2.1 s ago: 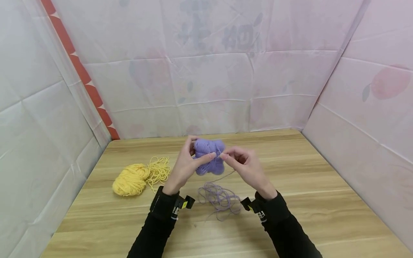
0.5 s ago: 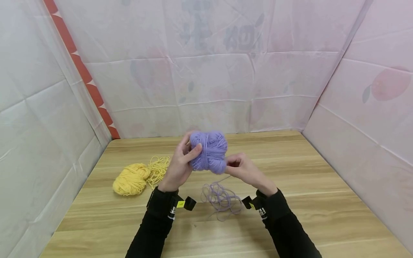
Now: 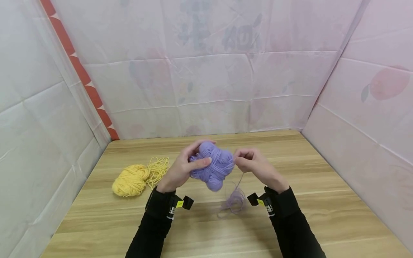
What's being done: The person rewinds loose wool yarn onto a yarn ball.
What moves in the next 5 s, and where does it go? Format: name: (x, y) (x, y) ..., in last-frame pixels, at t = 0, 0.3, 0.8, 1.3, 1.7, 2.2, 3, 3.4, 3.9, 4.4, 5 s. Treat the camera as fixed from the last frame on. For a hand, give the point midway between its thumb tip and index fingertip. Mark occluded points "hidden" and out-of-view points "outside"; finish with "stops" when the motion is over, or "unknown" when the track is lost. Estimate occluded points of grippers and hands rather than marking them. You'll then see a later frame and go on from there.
purple yarn ball: (212, 166) (214, 170) (211, 167) (209, 162) (202, 154) (198, 145) (209, 160) (213, 174) (208, 161) (201, 149) (203, 148)
left hand: (219, 152) (225, 161) (225, 162) (219, 157) (206, 144) (196, 138) (212, 145) (224, 164) (216, 153) (202, 141) (201, 139)
right hand: (241, 164) (245, 159) (244, 153) (243, 155) (237, 160) (223, 177) (230, 171) (234, 160) (233, 156) (224, 169) (220, 170)

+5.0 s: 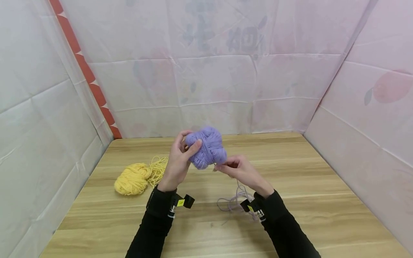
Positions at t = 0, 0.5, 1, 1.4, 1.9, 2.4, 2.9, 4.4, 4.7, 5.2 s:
purple yarn ball: (206, 148) (216, 175) (215, 175) (213, 164) (207, 151) (205, 147) (212, 160) (207, 150) (206, 147) (210, 156)
left hand: (205, 139) (223, 165) (227, 171) (221, 158) (209, 144) (203, 139) (215, 149) (207, 141) (203, 139) (211, 144)
right hand: (223, 170) (233, 167) (237, 159) (234, 162) (227, 169) (225, 169) (235, 164) (226, 170) (225, 171) (233, 169)

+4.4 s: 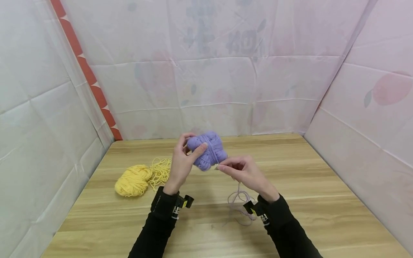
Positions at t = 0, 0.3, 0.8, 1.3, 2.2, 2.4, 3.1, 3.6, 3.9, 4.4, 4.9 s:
purple yarn ball: (207, 150) (206, 148) (210, 156) (217, 173) (213, 167) (211, 161) (205, 147) (210, 159) (216, 174) (214, 175) (209, 162)
left hand: (208, 142) (204, 140) (211, 145) (224, 163) (224, 160) (220, 152) (204, 139) (213, 146) (224, 163) (227, 172) (217, 154)
right hand: (226, 171) (225, 171) (234, 170) (236, 165) (233, 163) (230, 166) (225, 174) (230, 174) (235, 169) (236, 161) (231, 166)

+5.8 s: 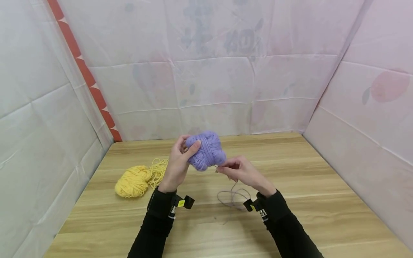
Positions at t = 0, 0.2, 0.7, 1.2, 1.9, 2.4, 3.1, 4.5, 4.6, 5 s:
purple yarn ball: (206, 150) (209, 157) (217, 182) (213, 172) (207, 156) (206, 150) (213, 170) (209, 165) (207, 162) (205, 155)
left hand: (204, 142) (211, 147) (228, 174) (225, 165) (209, 146) (204, 142) (219, 157) (218, 156) (215, 152) (207, 145)
right hand: (225, 173) (231, 171) (234, 164) (233, 162) (225, 174) (223, 174) (234, 173) (227, 167) (225, 169) (221, 175)

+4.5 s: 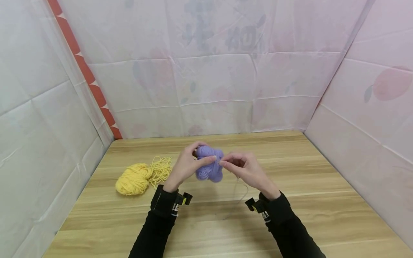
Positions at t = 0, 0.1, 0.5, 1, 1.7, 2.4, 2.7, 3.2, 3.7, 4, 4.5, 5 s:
purple yarn ball: (210, 163) (208, 161) (206, 154) (206, 149) (215, 173) (211, 170) (206, 156) (210, 157) (214, 177) (212, 179) (209, 159) (206, 150)
left hand: (219, 154) (216, 151) (208, 143) (205, 139) (224, 162) (221, 161) (210, 146) (211, 144) (223, 164) (224, 171) (215, 149) (206, 140)
right hand: (228, 166) (227, 168) (222, 174) (223, 173) (236, 170) (235, 159) (228, 169) (228, 175) (237, 165) (235, 163) (227, 169) (227, 173)

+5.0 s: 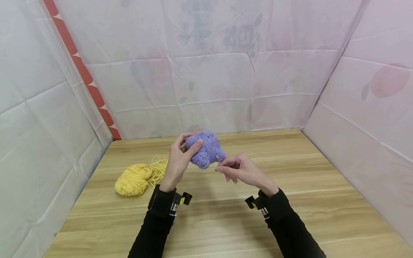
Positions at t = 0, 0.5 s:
purple yarn ball: (205, 149) (215, 155)
left hand: (205, 140) (217, 146)
right hand: (226, 172) (227, 149)

